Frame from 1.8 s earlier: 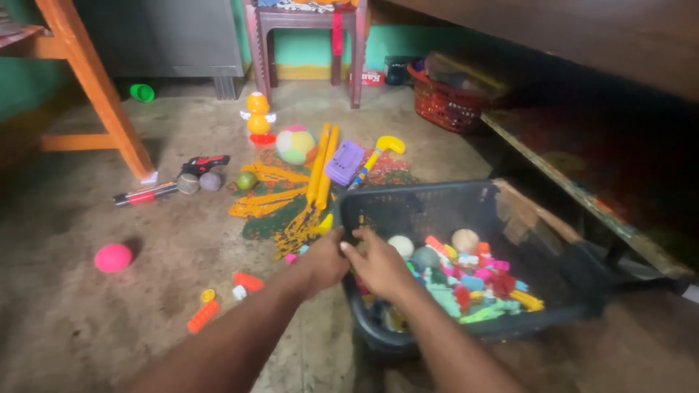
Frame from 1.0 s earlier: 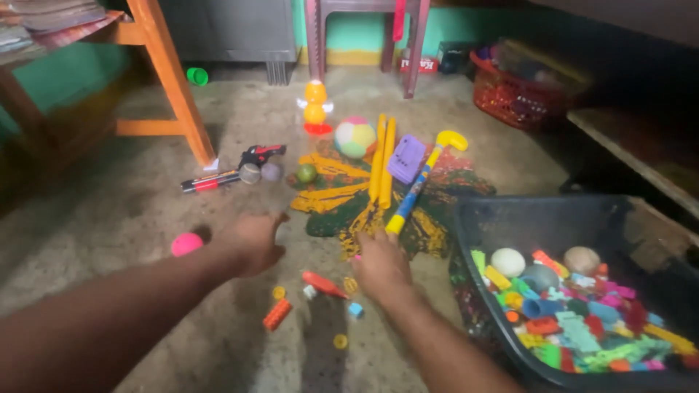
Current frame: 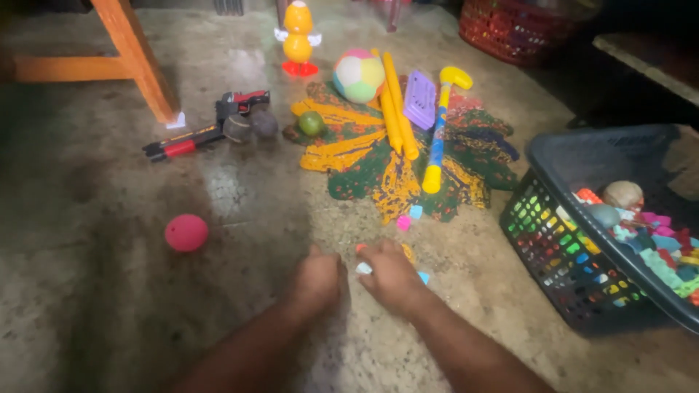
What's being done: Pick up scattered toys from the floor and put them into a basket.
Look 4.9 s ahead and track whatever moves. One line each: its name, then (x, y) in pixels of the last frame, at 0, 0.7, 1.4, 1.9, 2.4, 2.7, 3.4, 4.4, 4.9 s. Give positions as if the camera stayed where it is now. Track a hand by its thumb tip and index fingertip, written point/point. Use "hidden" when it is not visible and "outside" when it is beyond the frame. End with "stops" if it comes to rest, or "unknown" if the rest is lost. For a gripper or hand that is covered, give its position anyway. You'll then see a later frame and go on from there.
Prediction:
orange toy brick: hidden (368, 224) (661, 187) outside (670, 215) (659, 247) hidden hidden hidden
long orange-red toy piece: (360, 249) (427, 201) (664, 204) (696, 227) (681, 232) (681, 207) (610, 224) stops
small white block: (364, 269) (439, 231) hidden hidden hidden hidden hidden hidden hidden
small light blue block: (423, 277) (443, 228) hidden hidden hidden hidden hidden hidden hidden
left hand: (335, 273)/(334, 271) (372, 241)/(362, 216) (658, 205)/(641, 187) outside (671, 226)/(643, 202) outside/(674, 152) (517, 236)/(488, 164) (218, 241)/(212, 210) (294, 225)/(289, 225)
right hand: (362, 278)/(360, 258) (423, 242)/(432, 226) outside/(682, 201) outside outside outside (581, 210)/(585, 162) (378, 253)/(372, 220) (392, 243)/(385, 233)

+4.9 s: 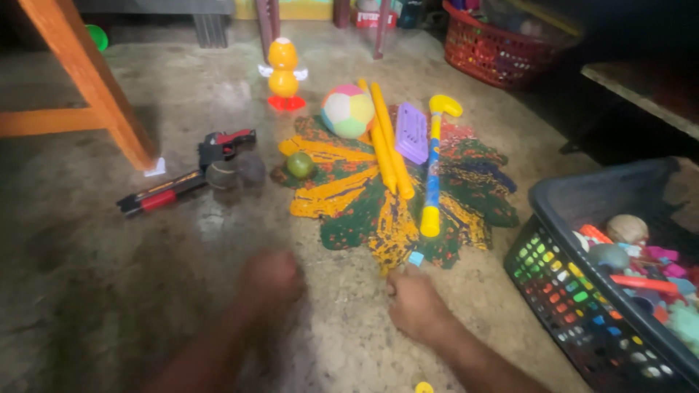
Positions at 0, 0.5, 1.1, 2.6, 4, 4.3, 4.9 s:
small yellow round piece: (424, 388) (407, 339) (387, 283) hidden hidden hidden hidden
small light blue block: (416, 258) (421, 265) (428, 274) outside hidden hidden hidden
pink ball: hidden hidden hidden (594, 243) (550, 251) stops
left hand: (293, 281)/(288, 280) outside/(439, 389) (387, 293)/(393, 289) outside/(681, 206) (403, 130)/(372, 91) (399, 131)/(367, 94) (365, 133)/(323, 96)
right hand: (401, 302)/(393, 290) (407, 257)/(396, 249) (422, 287)/(417, 274) outside (527, 138)/(540, 108) (467, 143)/(475, 116) (398, 150)/(411, 132)

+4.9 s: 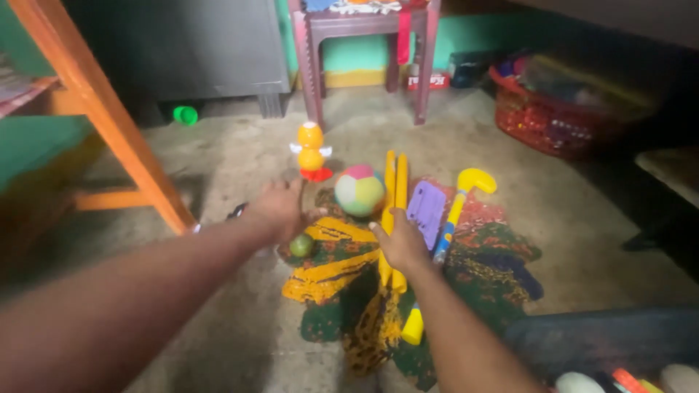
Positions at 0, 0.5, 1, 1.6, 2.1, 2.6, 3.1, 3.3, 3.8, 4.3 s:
green ball: (301, 246) (301, 246) (292, 253) (328, 246) (358, 240) (647, 274) outside outside stops
worn gray tennis ball: hidden hidden hidden hidden (337, 229) (586, 242) (652, 309) (634, 331) (589, 386) (589, 386)
gray-purple ball: (254, 241) (254, 241) (254, 241) (284, 236) (356, 204) (656, 213) outside (636, 383) stops
left hand: (323, 218)/(300, 185) (258, 237)/(244, 207) (251, 246)/(248, 221) (280, 253)/(282, 233) (343, 212)/(357, 195) (637, 223)/(651, 193) outside outside (634, 286)/(636, 259) (393, 226)/(393, 206)
right hand: (370, 228)/(391, 211) (328, 254)/(341, 231) (293, 263)/(294, 239) (278, 254)/(297, 227) (344, 217)/(356, 186) (656, 237)/(676, 191) outside outside outside (465, 238)/(473, 217)

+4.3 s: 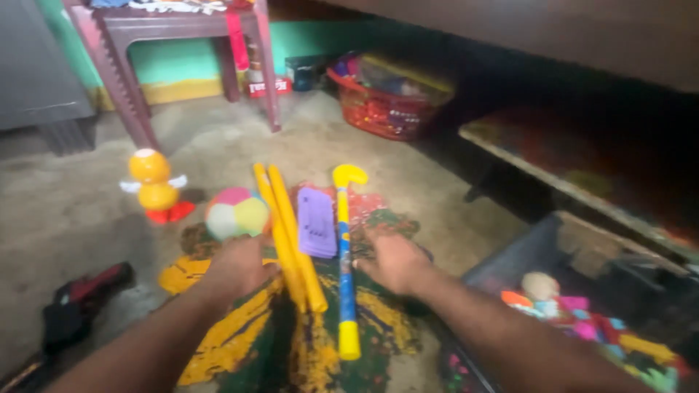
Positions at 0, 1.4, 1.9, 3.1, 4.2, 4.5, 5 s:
dark plastic basket: (579, 311) (579, 311) (579, 311) (503, 325) (501, 310) stops
pair of yellow plastic stumps: (287, 237) (274, 228) (402, 232) (539, 247) (500, 255) (488, 251) (488, 251)
left hand: (275, 269)/(269, 243) (280, 236)/(288, 240) (412, 261)/(425, 237) (399, 288)/(393, 263) (440, 329)/(438, 265) (411, 257)/(392, 230) (295, 250)/(276, 221)
right hand: (360, 265)/(362, 236) (256, 291)/(281, 270) (477, 231)/(473, 241) (549, 218)/(562, 216) (474, 256)/(476, 291) (454, 268)/(474, 271) (306, 257)/(316, 251)

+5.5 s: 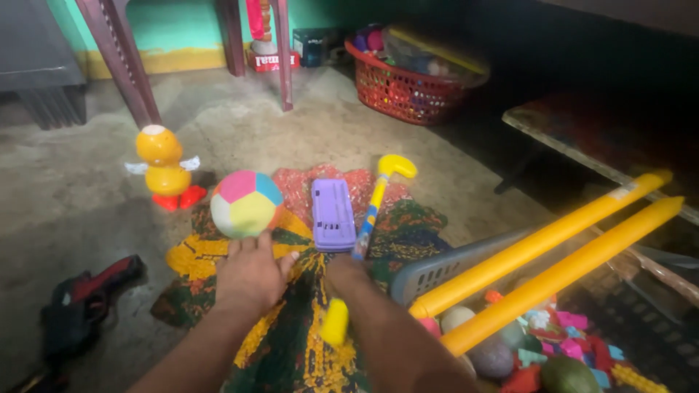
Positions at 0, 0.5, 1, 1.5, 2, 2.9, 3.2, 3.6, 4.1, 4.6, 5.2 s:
yellow and blue toy hockey stick: (363, 242) (413, 197) (625, 200) (600, 297) (632, 324) stops
purple pencil case: (332, 214) (332, 214) (332, 214) (332, 214) (332, 214) (314, 214) (286, 233) (284, 233) (340, 192) (602, 242) (653, 316)
left hand: (295, 254)/(264, 233) (389, 183)/(401, 202) (525, 247)/(532, 222) (536, 326)/(548, 292) (375, 261)/(358, 233) (244, 315)/(239, 301) (251, 310)/(244, 302) (258, 267)/(251, 271) (334, 199)/(348, 200) (588, 234)/(578, 242) (572, 248)/(539, 239)
right hand: (331, 269)/(337, 267) (367, 218)/(393, 193) (624, 213)/(645, 206) (607, 245)/(600, 243) (455, 238)/(489, 199) (300, 267)/(299, 248) (279, 284)/(285, 252) (299, 280)/(283, 254) (331, 235)/(348, 211) (645, 211)/(636, 201) (685, 279)/outside

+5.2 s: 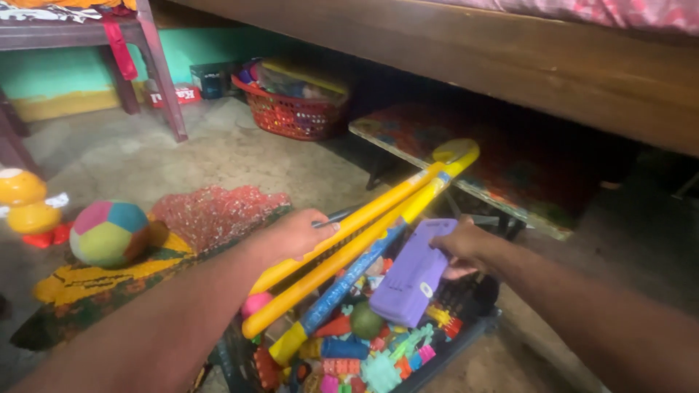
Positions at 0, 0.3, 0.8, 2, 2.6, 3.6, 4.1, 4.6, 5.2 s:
dark plastic basket: (360, 306) (360, 306) (360, 306) (360, 306) (360, 306) (360, 306) (360, 306) (341, 328) (272, 312)
purple pencil case: (415, 271) (391, 321) stops
black and red toy gun: outside outside outside outside outside (326, 226) (392, 298) stops
left hand: (337, 228)/(328, 226) (261, 235)/(252, 224) (79, 279)/(64, 267) outside outside (306, 229)/(298, 213) (324, 260)/(322, 229) (204, 285)/(199, 273) (95, 298)/(109, 279)
right hand: (430, 238)/(454, 228) (412, 245)/(420, 253) (151, 257)/(159, 246) (37, 318)/(53, 265) outside (350, 195)/(359, 191) (435, 264)/(447, 250) (470, 294)/(476, 299) (401, 252)/(405, 259)

